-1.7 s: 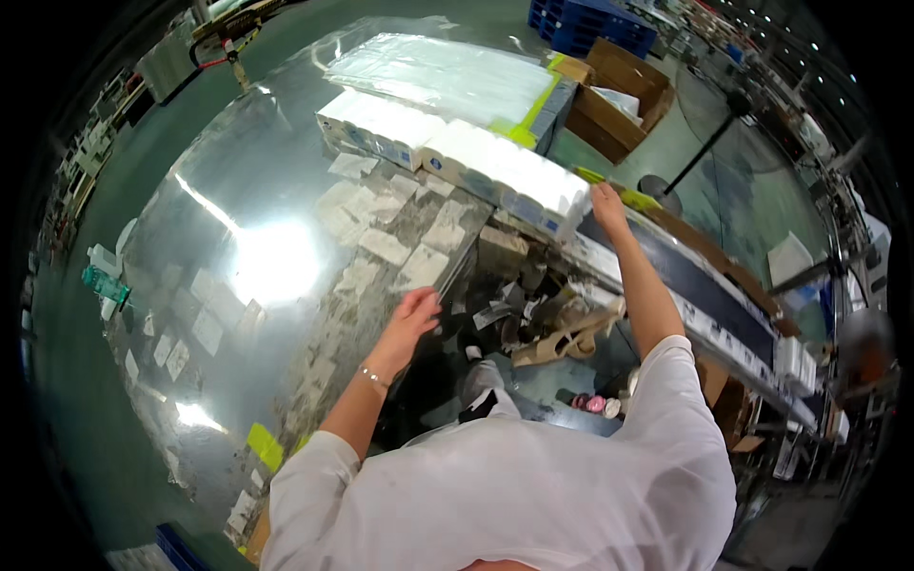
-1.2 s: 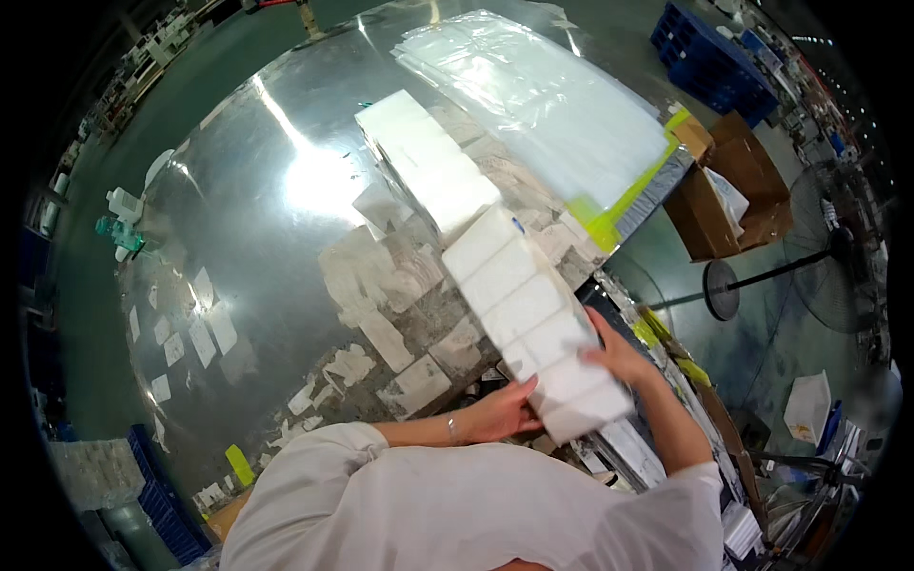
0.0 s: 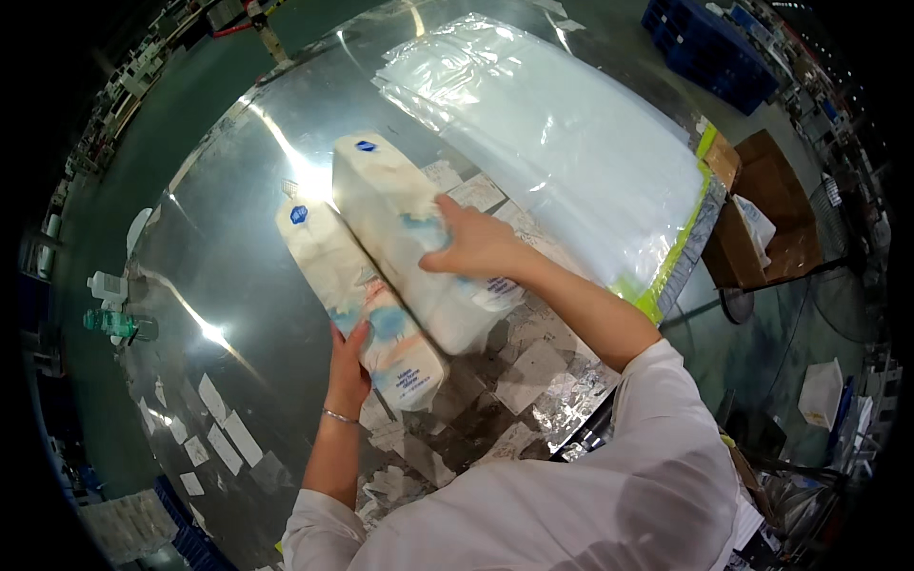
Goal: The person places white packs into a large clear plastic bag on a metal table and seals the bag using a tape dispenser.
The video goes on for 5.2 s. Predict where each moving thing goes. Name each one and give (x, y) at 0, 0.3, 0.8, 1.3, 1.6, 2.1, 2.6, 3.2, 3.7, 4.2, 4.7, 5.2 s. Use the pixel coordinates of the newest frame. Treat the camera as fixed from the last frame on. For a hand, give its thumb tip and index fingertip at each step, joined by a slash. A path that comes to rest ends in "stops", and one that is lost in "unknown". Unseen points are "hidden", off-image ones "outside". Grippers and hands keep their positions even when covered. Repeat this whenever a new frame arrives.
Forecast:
white printed tissue roll pack: (357, 303) (354, 292) (344, 292) (368, 235) (378, 245) stops
white printed tissue roll pack: (421, 243) (407, 252) (446, 234) stops
white printed tissue roll pack: (747, 522) (747, 522) (747, 522) (747, 522) (747, 522) (747, 522) (747, 522) (747, 522) (747, 522) (747, 522) (747, 522) (595, 428)
large clear plastic bag: (550, 150) (550, 150) (550, 150) (546, 140) (547, 127) (383, 389) (307, 503) (289, 488) (328, 486) (333, 488) (297, 481) (336, 460)
green utility knife: (368, 175) (368, 175) (390, 132) (433, 142) (433, 142) hidden hidden hidden hidden hidden hidden hidden
left hand: (368, 326)/(358, 305) (367, 320)/(349, 301) (357, 336)/(339, 314) (374, 257)/(359, 237) (344, 272)/(331, 258) (233, 441)/(237, 407) (254, 517)/(244, 494) (330, 523)/(311, 502) (193, 482)/(196, 483) (199, 486)/(188, 480) (243, 551)/(233, 539) unknown
right hand: (434, 268)/(449, 210) (434, 311)/(433, 237) (395, 155)/(400, 152) (570, 173)/(579, 163) (612, 100)/(610, 108) (297, 473)/(288, 455) (320, 485)/(318, 490) (308, 511)/(330, 510) (454, 456)/(472, 423) (279, 456)/(279, 445) (385, 450)/(351, 430) (588, 385)/(611, 352)

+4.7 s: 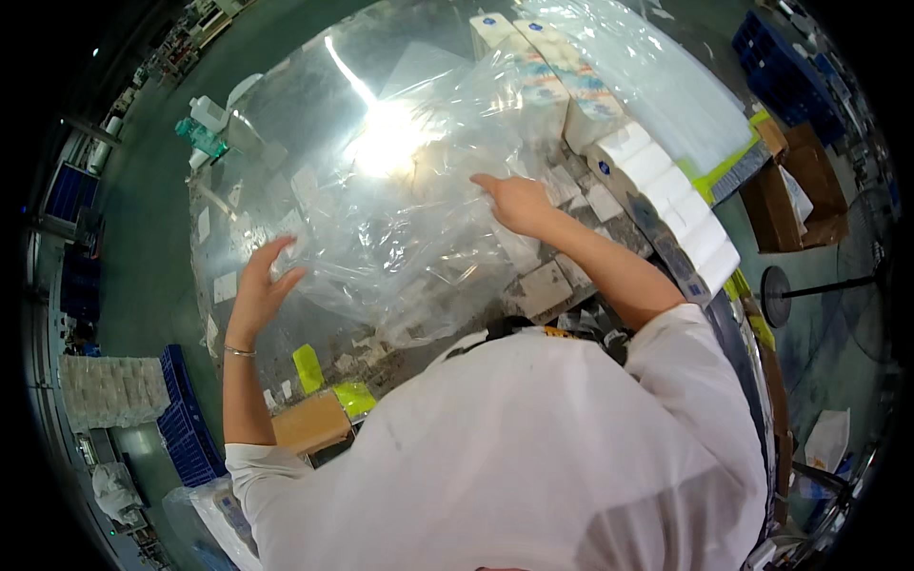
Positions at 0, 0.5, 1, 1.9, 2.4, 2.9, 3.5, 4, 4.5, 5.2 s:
white printed tissue roll pack: (520, 74) (520, 74) (520, 74) (520, 74) (520, 74) (520, 74) (520, 74) (520, 74) (513, 76) (546, 244)
white printed tissue roll pack: (664, 207) (667, 203) (628, 247) (608, 271) (477, 279) (399, 149) (349, 120) (343, 131) stops
large clear plastic bag: (400, 214) (453, 198) (453, 198) (409, 236) (386, 243) (380, 209) (359, 168) (413, 196) (412, 169) (390, 229)
left hand: (292, 269)/(295, 245) (728, 532)/(747, 495) (628, 241)/(626, 245) (337, 291)/(329, 257) (388, 283)/(392, 256) (421, 296)/(434, 260) (409, 284)/(428, 260) (387, 302)/(392, 280) (432, 278)/(430, 240) (351, 258)/(364, 268)
right hand: (503, 196)/(479, 174) (665, 205)/(682, 188) (661, 224)/(651, 229) (627, 254)/(606, 240) (485, 233)/(465, 243) (395, 134)/(407, 134) (388, 120)/(403, 114) (567, 134)/(568, 129) (504, 85)/(535, 64) (618, 269)/(587, 237)

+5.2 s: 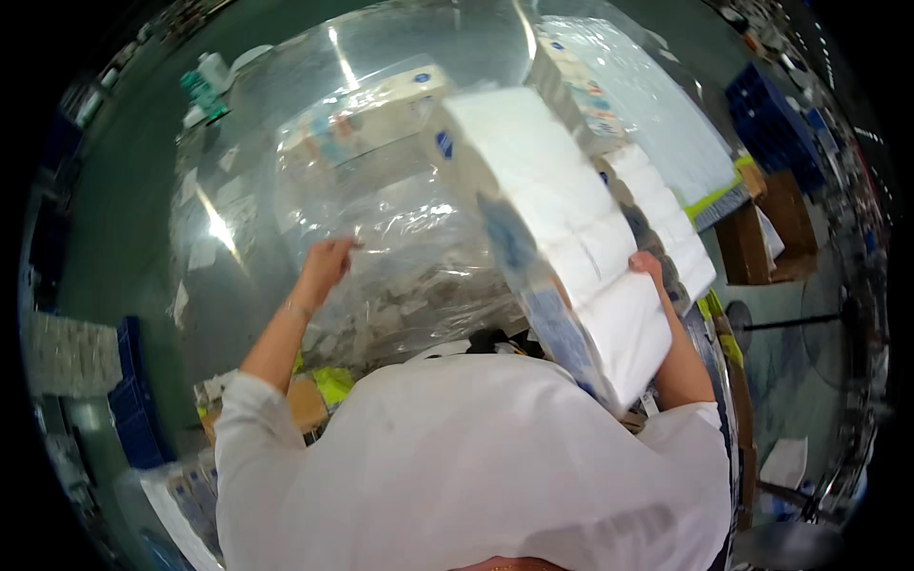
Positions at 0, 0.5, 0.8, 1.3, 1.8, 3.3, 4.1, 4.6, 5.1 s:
white printed tissue roll pack: (554, 243) (468, 252) (392, 153) (364, 127) (380, 138) stops
white printed tissue roll pack: (660, 221) (660, 221) (660, 221) (660, 221) (660, 221) (609, 230) (485, 313) (427, 160) (346, 121)
large clear plastic bag: (393, 214) (365, 234) (317, 220) (239, 102) (436, 182) (422, 213) (369, 191) (318, 212) (308, 181)
left hand: (345, 240)/(356, 253) (386, 273)/(396, 247) (406, 276)/(421, 246) (396, 286)/(416, 248) (382, 307)/(389, 287) (540, 260)/(535, 218) (371, 185)/(373, 205) (392, 195)/(392, 184) (399, 129)/(402, 128)
right hand: (619, 270)/(587, 241) (497, 232)/(481, 226) (402, 154)/(414, 150) (342, 139)/(347, 141) (565, 288)/(558, 278) (672, 285)/(667, 239) (555, 278)/(521, 279) (470, 134)/(454, 136) (323, 118)/(345, 102)

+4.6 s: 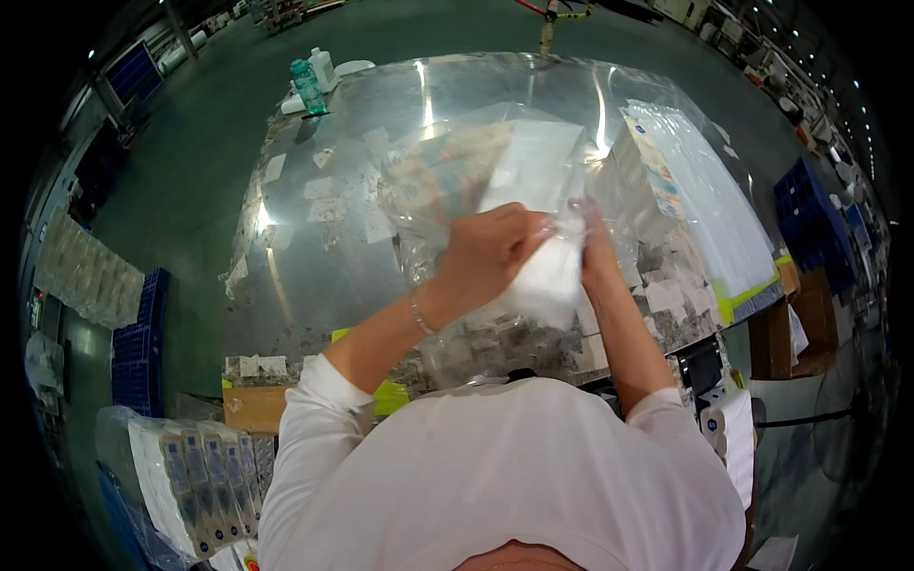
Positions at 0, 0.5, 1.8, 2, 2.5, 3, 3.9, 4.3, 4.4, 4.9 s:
white printed tissue roll pack: (536, 214) (464, 157) (454, 118) (455, 108) stops
white printed tissue roll pack: (731, 443) (731, 443) (731, 443) (731, 443) (731, 443) (731, 443) (717, 339) (587, 362) (566, 339) (564, 263)
large clear plastic bag: (478, 228) (461, 200) (500, 127) (507, 141) (539, 161) (592, 209) (544, 233) (511, 229) (506, 217) (486, 193)
left hand: (542, 235)/(544, 226) (558, 184)/(555, 183) (576, 280)/(581, 244) (568, 291)/(574, 252) (523, 284)/(535, 269) (631, 332)/(654, 308) (519, 322)/(535, 268) (474, 213)/(459, 220) (472, 198)/(458, 205) (461, 254)/(464, 244)
right hand: (582, 201)/(564, 200) (451, 149)/(468, 140) (458, 118)/(451, 91) (480, 187)/(469, 159) (498, 195)/(504, 168) (744, 338)/(742, 344) (718, 379)/(704, 357) (627, 333)/(593, 325) (603, 316)/(567, 315) (597, 257)/(567, 249)

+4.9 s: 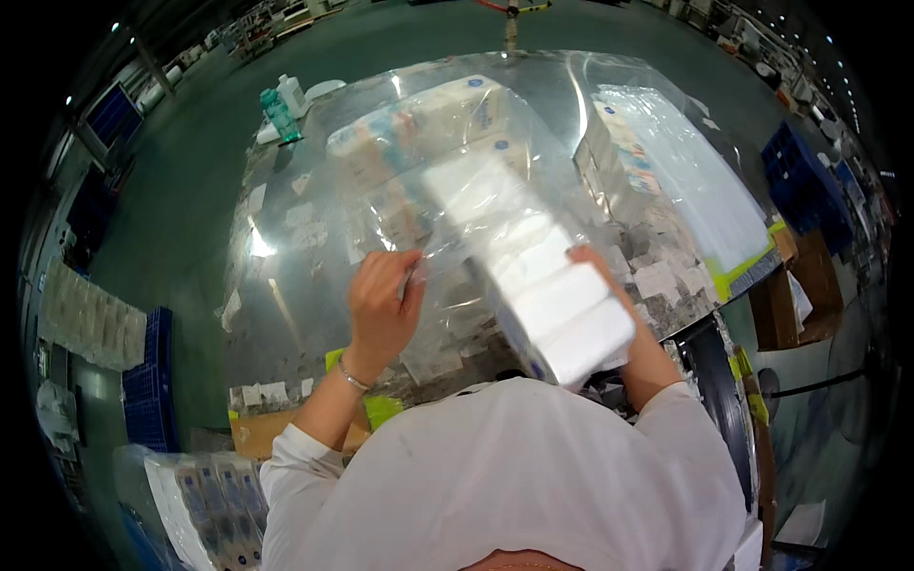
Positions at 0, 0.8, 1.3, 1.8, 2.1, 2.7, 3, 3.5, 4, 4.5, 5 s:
white printed tissue roll pack: (621, 164) (621, 164) (633, 168) (638, 228) (650, 253) (583, 350) (524, 316) (484, 234) (460, 217) stops
white printed tissue roll pack: (528, 264) (425, 148) stops
white printed tissue roll pack: (747, 550) (747, 550) (747, 550) (747, 550) (747, 550) (747, 550) (747, 550) (747, 550) (747, 550) (655, 267) (680, 247)
large clear plastic bag: (436, 207) (457, 179) (437, 175) (455, 182) (479, 223) (445, 204) (429, 182) (428, 195) (449, 215) stops
left hand: (421, 270)/(423, 260) (437, 290)/(442, 280) (436, 302)/(436, 269) (480, 284)/(480, 267) (555, 332)/(558, 300) (413, 308)/(420, 278) (418, 258)/(408, 234) (449, 295)/(440, 274) (450, 323)/(447, 295) (610, 286)/(602, 288) (630, 248)/(624, 258)
right hand: (566, 252)/(537, 247) (531, 235)/(543, 220) (646, 165)/(668, 163) (648, 208)/(643, 210) (679, 273)/(666, 267) (584, 342)/(568, 344) (558, 296)/(546, 299) (511, 210)/(504, 209) (645, 286)/(647, 277) (693, 276)/(694, 295) (666, 243)/(642, 252)

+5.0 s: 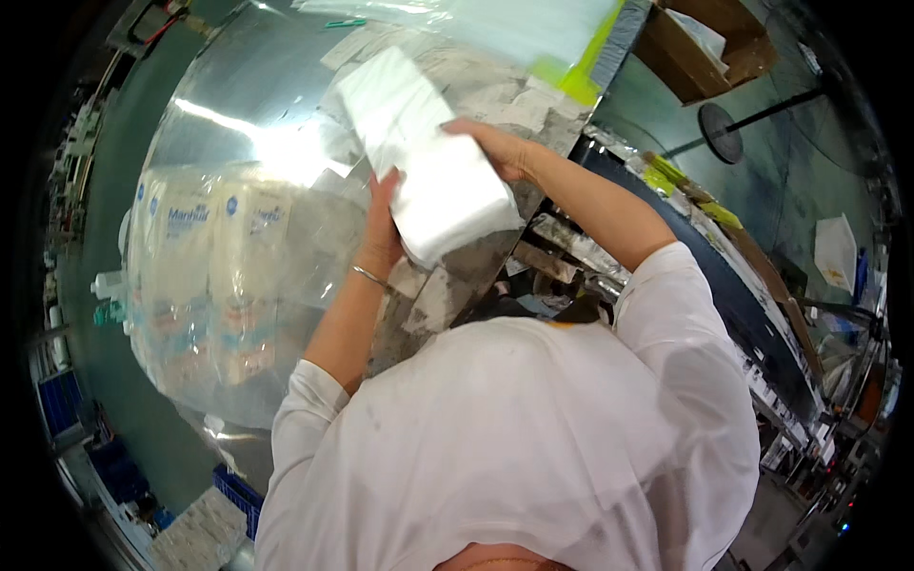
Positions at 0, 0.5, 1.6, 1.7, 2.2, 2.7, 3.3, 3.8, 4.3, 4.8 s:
white printed tissue roll pack: (250, 278) (250, 278) (250, 278) (250, 278) (250, 278) (250, 278) (250, 278) (260, 304) (253, 287) (249, 286)
white printed tissue roll pack: (174, 271) (174, 271) (174, 271) (174, 271) (174, 271) (174, 271) (174, 271) (176, 277) (167, 255) (167, 247)
white printed tissue roll pack: (426, 157) (415, 389) (216, 414) (185, 384) (182, 313) (181, 315) (181, 315) (220, 287) (209, 264) (206, 255)
large clear plastic bag: (243, 293) (243, 293) (229, 301) (219, 299) (203, 303) (247, 290) (236, 297) (255, 284) (245, 264) (268, 270)
left hand: (397, 171)/(414, 168) (368, 362)/(307, 330) (261, 428)/(260, 426) (260, 425)/(261, 421) (290, 459)/(301, 451) (301, 457)/(298, 453) (222, 385)/(201, 414) (258, 378)/(259, 382) (239, 340)/(236, 341) (244, 402)/(246, 407)
right hand: (440, 122)/(430, 141) (587, 201)/(561, 187) (243, 298)/(256, 231) (217, 296)/(219, 239) (258, 319)/(259, 312) (300, 157)/(296, 143) (163, 98)/(171, 62) (306, 210)/(302, 200) (297, 238)/(287, 233) (378, 147)/(374, 140)

